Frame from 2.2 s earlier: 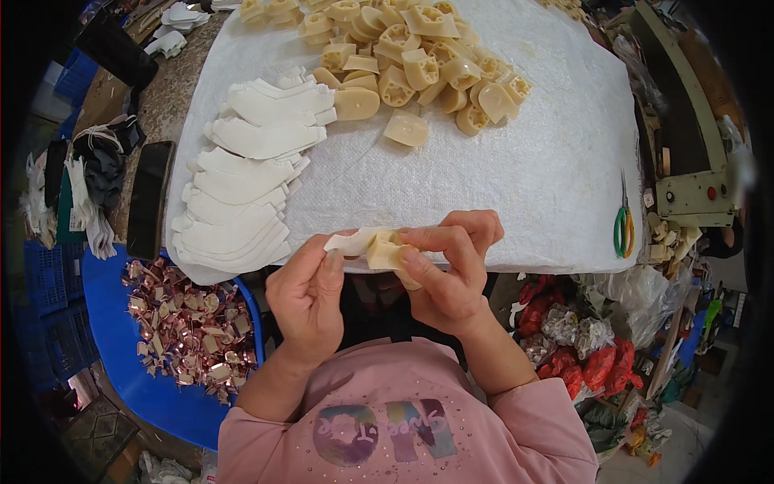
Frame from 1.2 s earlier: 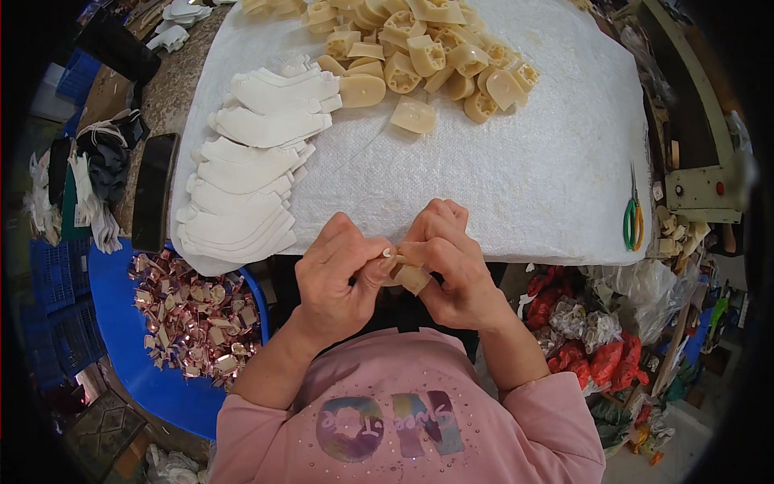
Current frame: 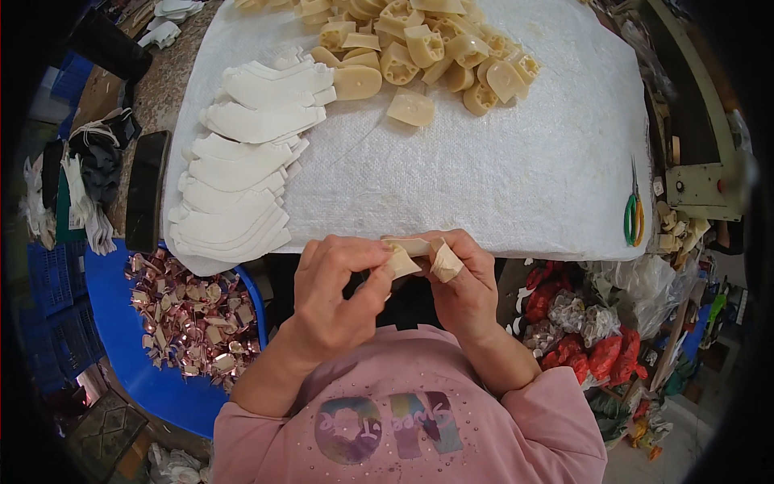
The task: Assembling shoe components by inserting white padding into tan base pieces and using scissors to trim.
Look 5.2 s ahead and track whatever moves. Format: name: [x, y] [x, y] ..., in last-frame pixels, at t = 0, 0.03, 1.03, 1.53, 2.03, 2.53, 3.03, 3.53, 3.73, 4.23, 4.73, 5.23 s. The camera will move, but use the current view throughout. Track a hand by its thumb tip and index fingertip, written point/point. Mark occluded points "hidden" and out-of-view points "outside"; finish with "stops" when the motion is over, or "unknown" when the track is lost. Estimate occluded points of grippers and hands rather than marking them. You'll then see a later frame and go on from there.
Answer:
tan plastic shoe heel: [403, 259] [403, 259] [399, 255] [406, 245] [413, 257] [411, 245] [414, 261] [394, 245] [394, 244] [387, 231] [404, 241] [405, 250]
white-backed metallic pink heel wrap: [409, 244] [409, 244] [403, 264] [391, 230] [403, 242] [395, 252] [398, 247] [380, 221] [386, 235] [371, 227] [396, 221] [396, 275]
left hand: [382, 275]/[386, 272] [383, 276]/[386, 274] [387, 261]/[386, 264] [398, 241]/[393, 227] [405, 246]/[394, 239] [390, 250]/[396, 198] [380, 253]/[403, 192] [375, 233]/[378, 186] [384, 239]/[395, 197] [364, 223]/[365, 169] [412, 260]/[401, 211] [423, 255]/[399, 222]
right hand: [446, 249]/[419, 235] [445, 251]/[418, 237] [399, 250]/[386, 214] [408, 236]/[407, 219] [414, 249]/[418, 231] [408, 264]/[411, 209] [409, 223]/[390, 221] [409, 253]/[381, 207] [409, 258]/[390, 214] [410, 227]/[415, 182] [425, 201]/[416, 213] [426, 222]/[401, 222]

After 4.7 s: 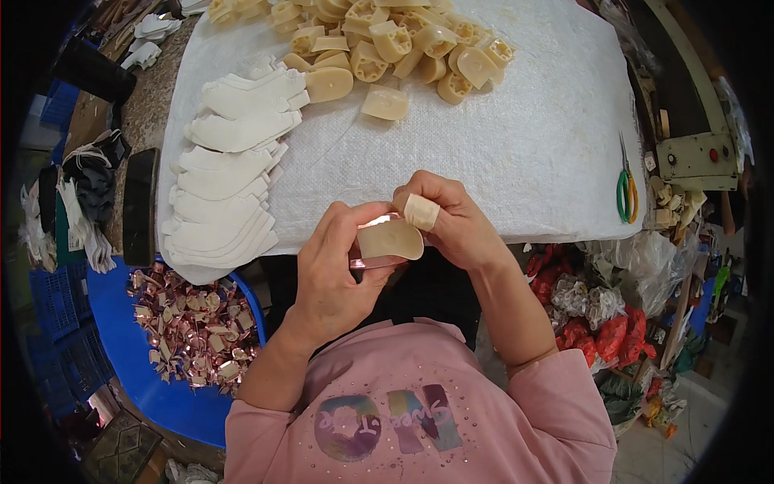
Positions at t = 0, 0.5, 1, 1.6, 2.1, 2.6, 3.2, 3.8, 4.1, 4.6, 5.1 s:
tan plastic shoe heel: [388, 241] [389, 249] [380, 238] [243, 259] hidden hidden hidden hidden hidden hidden hidden
white-backed metallic pink heel wrap: [379, 221] [382, 274] [385, 212] [257, 246] hidden hidden hidden hidden hidden hidden hidden
tan plastic shoe heel: [386, 103] [386, 103] [386, 103] [386, 103] [386, 103] [386, 103] [395, 114] [402, 123] [416, 171] [381, 257] [374, 249]
white-backed metallic pink heel wrap: hidden hidden hidden hidden [225, 133] [220, 126] [348, 131] [325, 198] [322, 212] [331, 234] [325, 239]
left hand: [399, 259]/[381, 211] [409, 253]/[380, 221] [397, 234]/[363, 216] [260, 252]/[222, 237] [162, 313]/[131, 313] [243, 188]/[232, 170] [290, 179]/[280, 153] [311, 202]/[328, 174] [302, 213]/[334, 191] [332, 241]/[364, 216] [338, 245]/[366, 217]
right hand: [406, 199]/[398, 211] [408, 220]/[385, 222] [403, 219]/[375, 201] [335, 183]/[316, 159] [285, 155]/[256, 134] [268, 134]/[261, 130] [351, 130]/[327, 112] [435, 148]/[411, 109] [423, 183]/[434, 145] [382, 250]/[399, 239] [382, 248]/[386, 239]

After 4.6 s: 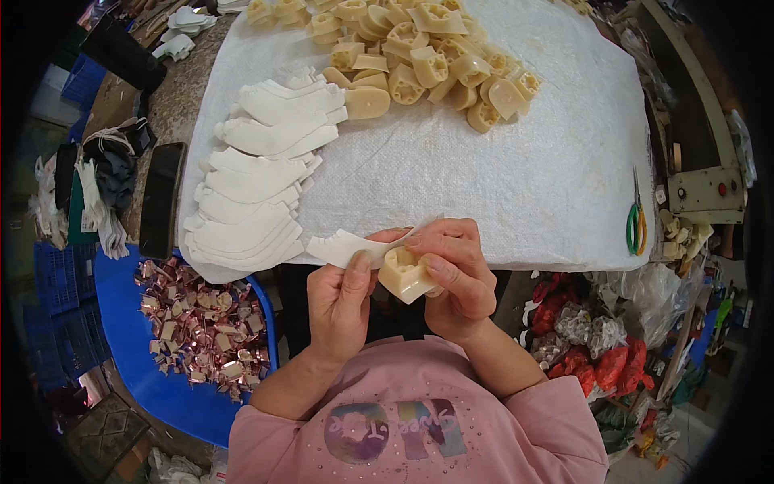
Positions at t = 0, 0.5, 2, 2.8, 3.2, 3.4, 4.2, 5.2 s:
tan plastic shoe heel: [405, 275] [397, 266] [399, 280] [418, 275] [410, 255] [399, 260] [411, 262] [416, 254]
white-backed metallic pink heel wrap: [360, 249] [353, 253] [398, 272] [426, 255] [407, 246] [411, 259] [392, 249] [403, 260]
left hand: [360, 257]/[390, 234] [365, 260]/[391, 235] [401, 269]/[393, 268] [400, 289]/[403, 285] [396, 272]/[402, 263] [393, 269]/[385, 269] [400, 258]/[389, 245] [409, 280]/[408, 274]
right hand: [405, 268]/[427, 260] [404, 266]/[413, 259] [416, 287]/[401, 275] [457, 261]/[436, 251] [432, 264]/[412, 249] [435, 255]/[417, 240] [426, 254]/[416, 232] [422, 260]/[415, 209]

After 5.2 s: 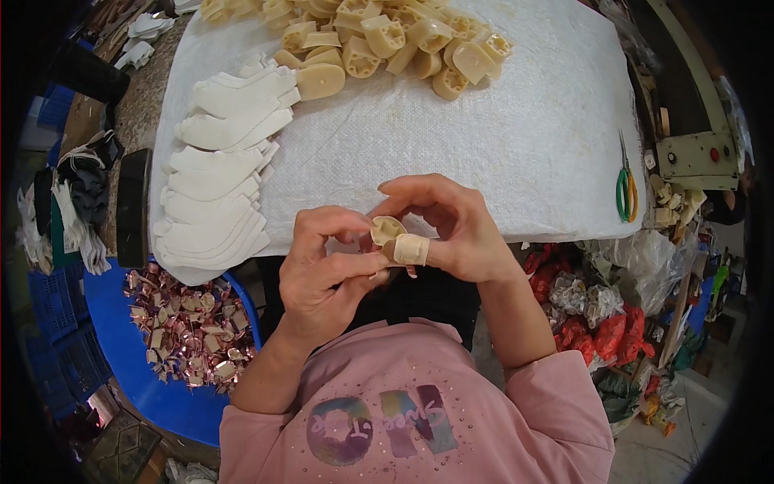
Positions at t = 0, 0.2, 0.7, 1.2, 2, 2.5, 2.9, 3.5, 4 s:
tan plastic shoe heel: [387, 234] [381, 244] [384, 265] [362, 252] [356, 239] [376, 249] [372, 251] [366, 245] [241, 256]
white-backed metallic pink heel wrap: [371, 242] [363, 247] [367, 251] [347, 232] [347, 226] [367, 232] [380, 225] [368, 217] [255, 243]
left hand: [381, 262]/[379, 256] [367, 252]/[377, 197] [350, 260]/[368, 189] [343, 242]/[346, 197] [372, 276]/[350, 187] [380, 259]/[370, 216] [390, 253]/[367, 220] [388, 239]/[350, 219] [256, 252]/[222, 233]
right hand: [393, 240]/[383, 186] [384, 258]/[381, 199] [374, 229]/[355, 231] [372, 261]/[344, 225] [362, 245]/[368, 216] [389, 215]/[384, 225] [391, 222]/[374, 224] [385, 220]/[361, 211] [326, 198]/[313, 170]

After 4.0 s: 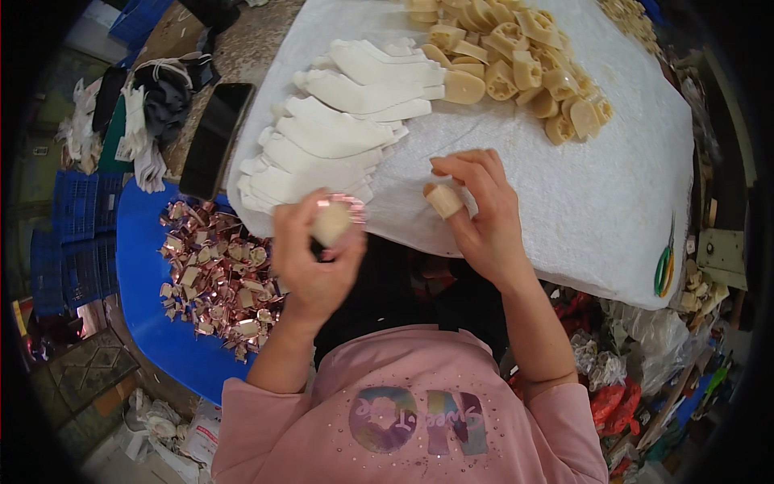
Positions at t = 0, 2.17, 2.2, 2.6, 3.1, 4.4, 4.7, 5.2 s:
white-backed metallic pink heel wrap: hidden [425, 197] [425, 195] [422, 188] [474, 195] [435, 220] [429, 227] [438, 226]
tan plastic shoe heel: hidden hidden hidden [537, 145] [537, 145] [491, 254] [482, 250] [479, 237]
tan plastic shoe heel: hidden [563, 130] [558, 135] [477, 132] stops
tan plastic shoe heel: hidden hidden hidden [536, 133] [555, 136] [514, 169] stops
tan plastic shoe heel: hidden [601, 126] [604, 139] [601, 165] stops
left hand: [346, 224]/[321, 194] [410, 193]/[432, 181] [408, 192]/[430, 180] [406, 184]/[432, 175] [462, 198]/[482, 197] [438, 233]/[468, 211] [434, 240]/[461, 219] [434, 225]/[449, 212]
right hand: [439, 194]/[435, 165] [566, 151]/[578, 141] [563, 156]/[573, 145] [517, 204]/[519, 180] [555, 176]/[549, 129] [476, 253]/[505, 243] [475, 250]/[503, 240] [478, 253]/[487, 243]

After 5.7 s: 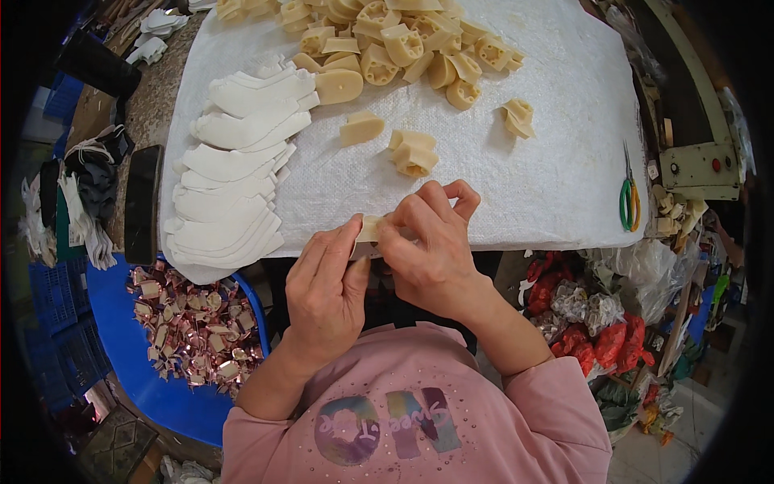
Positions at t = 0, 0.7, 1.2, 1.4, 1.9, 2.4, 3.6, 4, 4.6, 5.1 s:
white-backed metallic pink heel wrap: [360, 244] [372, 255] [358, 200] [375, 212] [387, 240] [388, 248] [372, 238] [402, 248] [364, 248] [370, 257]
tan plastic shoe heel: [370, 230] [380, 267] [332, 228] [345, 243] [394, 255] [379, 253] [385, 250] [385, 243] [377, 258] [391, 279]
left hand: [356, 249]/[361, 223] [386, 251]/[367, 252] [333, 249]/[332, 243] [347, 259]/[342, 256] [381, 274]/[383, 274] [370, 264]/[362, 269] [381, 248]/[371, 238] [386, 257]/[376, 249] [370, 253]/[376, 205] [370, 279]/[371, 201]
right hand: [388, 250]/[389, 246] [397, 273]/[383, 264] [381, 268]/[376, 246] [394, 260]/[393, 236] [429, 243]/[400, 239] [407, 241]/[394, 211] [392, 239]/[394, 224] [429, 237]/[413, 196] [368, 281]/[367, 235] [375, 253]/[361, 251]

